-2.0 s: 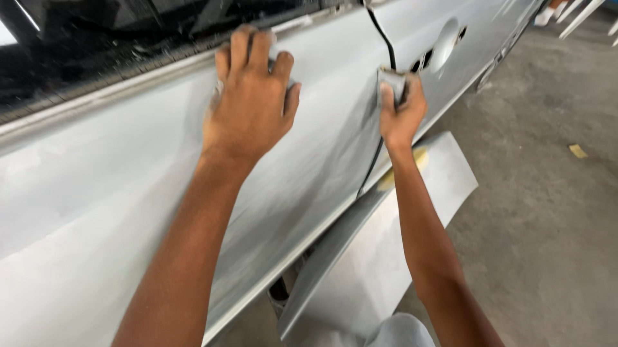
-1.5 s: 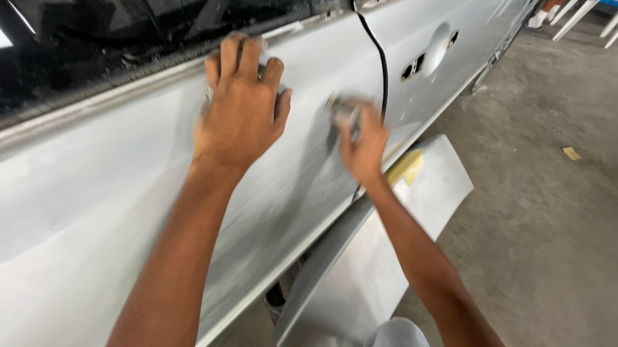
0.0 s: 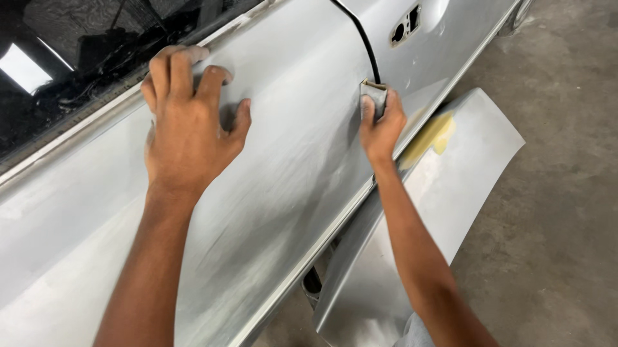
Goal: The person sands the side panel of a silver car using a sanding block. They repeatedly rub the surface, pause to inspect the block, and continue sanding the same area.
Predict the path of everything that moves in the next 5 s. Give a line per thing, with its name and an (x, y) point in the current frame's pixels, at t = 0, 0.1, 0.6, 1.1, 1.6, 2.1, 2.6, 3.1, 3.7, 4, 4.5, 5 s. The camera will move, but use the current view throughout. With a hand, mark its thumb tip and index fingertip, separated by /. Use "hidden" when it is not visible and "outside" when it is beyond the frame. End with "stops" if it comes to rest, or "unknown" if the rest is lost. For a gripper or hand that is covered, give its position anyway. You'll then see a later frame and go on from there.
sanding block wrapped in grey sandpaper: (374, 97) (341, 126) (297, 165) (303, 165) (336, 134) (361, 119) (375, 116) (360, 131) (296, 183) (366, 119) (327, 145) (310, 158)
left hand: (243, 104)/(223, 90) (239, 107)/(223, 88) (228, 113)/(216, 96) (232, 116)/(215, 92) (234, 116)/(213, 79) (235, 117)/(208, 79) (239, 116)/(209, 71) (239, 117)/(209, 70) (245, 115)/(216, 65) (245, 114)/(218, 66) (251, 114)/(224, 60) (256, 112)/(228, 58)
right hand: (356, 109)/(360, 103) (336, 132)/(342, 117) (321, 147)/(318, 136) (311, 159)/(311, 148) (336, 140)/(332, 129) (347, 133)/(348, 126) (355, 125)/(357, 120) (346, 142)/(349, 132) (317, 166)/(318, 156) (353, 130)/(354, 121) (332, 141)/(337, 131) (329, 146)/(332, 134)

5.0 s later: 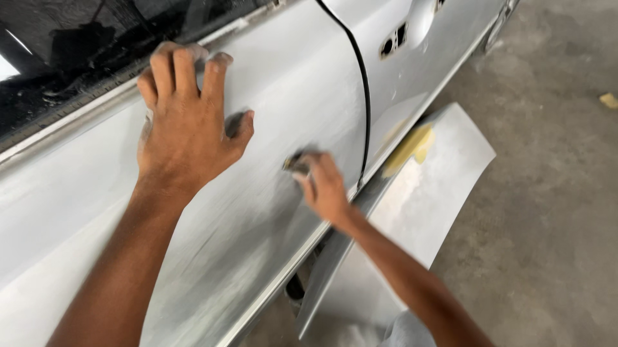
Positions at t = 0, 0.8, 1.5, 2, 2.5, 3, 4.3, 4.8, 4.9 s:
sanding block wrapped in grey sandpaper: (297, 165) (301, 128) (390, 38) (384, 31) (366, 56) (356, 105) (358, 101) (359, 73) (393, 34)
left hand: (246, 117)/(220, 62) (259, 101)/(230, 45) (286, 63)/(262, 13) (306, 50)/outside (317, 42)/outside (320, 36)/outside (307, 40)/outside (311, 56)/(294, 24) (305, 43)/outside
right hand: (317, 153)/(320, 142) (315, 115)/(318, 102) (365, 51)/(377, 40) (368, 48)/(375, 26) (356, 62)/(360, 33) (357, 80)/(356, 56) (357, 96)/(365, 72) (350, 85)/(364, 61) (370, 49)/(385, 30)

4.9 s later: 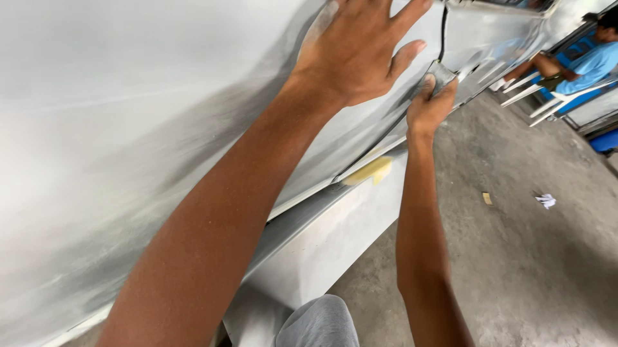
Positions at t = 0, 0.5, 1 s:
left hand: (417, 46)/outside (430, 38)/outside (434, 50)/outside

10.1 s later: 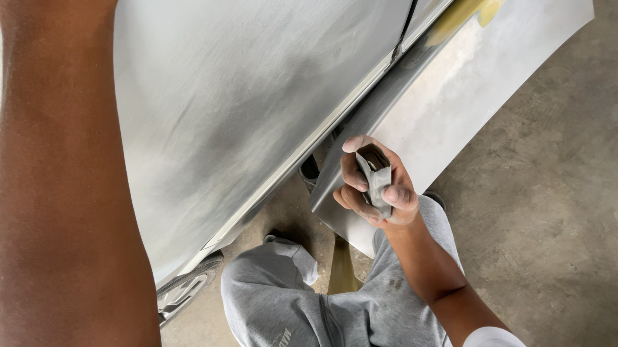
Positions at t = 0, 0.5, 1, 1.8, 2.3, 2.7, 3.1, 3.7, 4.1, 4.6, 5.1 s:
sanding block wrapped in grey sandpaper: (376, 177) (371, 169) (379, 85) (358, 207) (337, 221) (334, 210) (331, 212) (331, 208) (336, 191) (321, 201) (325, 206)
right hand: (394, 189)/(347, 146) (378, 184)/(348, 132) (384, 95)/(402, 26) (376, 238)/(385, 176) (344, 262)/(346, 162) (334, 245)/(352, 162) (326, 241)/(329, 178) (347, 205)/(349, 179) (350, 199)/(353, 179) (350, 238)/(338, 195) (352, 224)/(348, 195)

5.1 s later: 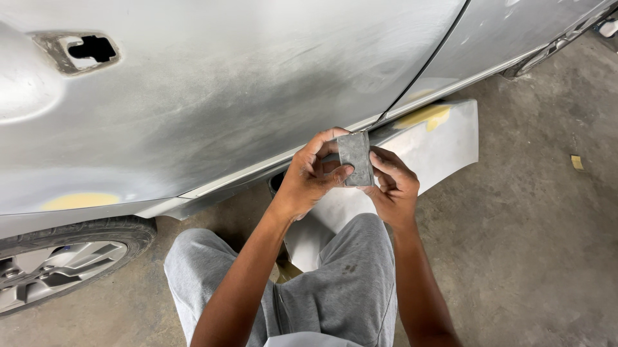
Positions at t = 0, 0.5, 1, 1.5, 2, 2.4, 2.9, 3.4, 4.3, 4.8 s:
sanding block wrapped in grey sandpaper: (354, 159) (368, 175) (374, 176) (367, 177) (356, 182) (349, 193) (356, 171) (352, 169) (344, 171) (337, 171)
left hand: (352, 171)/(351, 135) (364, 186)/(373, 143) (374, 187)/(385, 156) (363, 188)/(374, 158) (347, 194)/(354, 166) (340, 199)/(342, 178) (353, 187)/(344, 151) (330, 173)/(324, 136) (341, 188)/(314, 140) (335, 185)/(313, 147)
right hand: (359, 185)/(371, 157) (381, 184)/(376, 155) (395, 174)/(388, 171) (391, 178)/(375, 172) (383, 173)/(371, 160) (356, 192)/(360, 171) (357, 175)/(375, 159) (392, 171)/(399, 156) (383, 172)/(383, 162) (362, 174)/(365, 165)

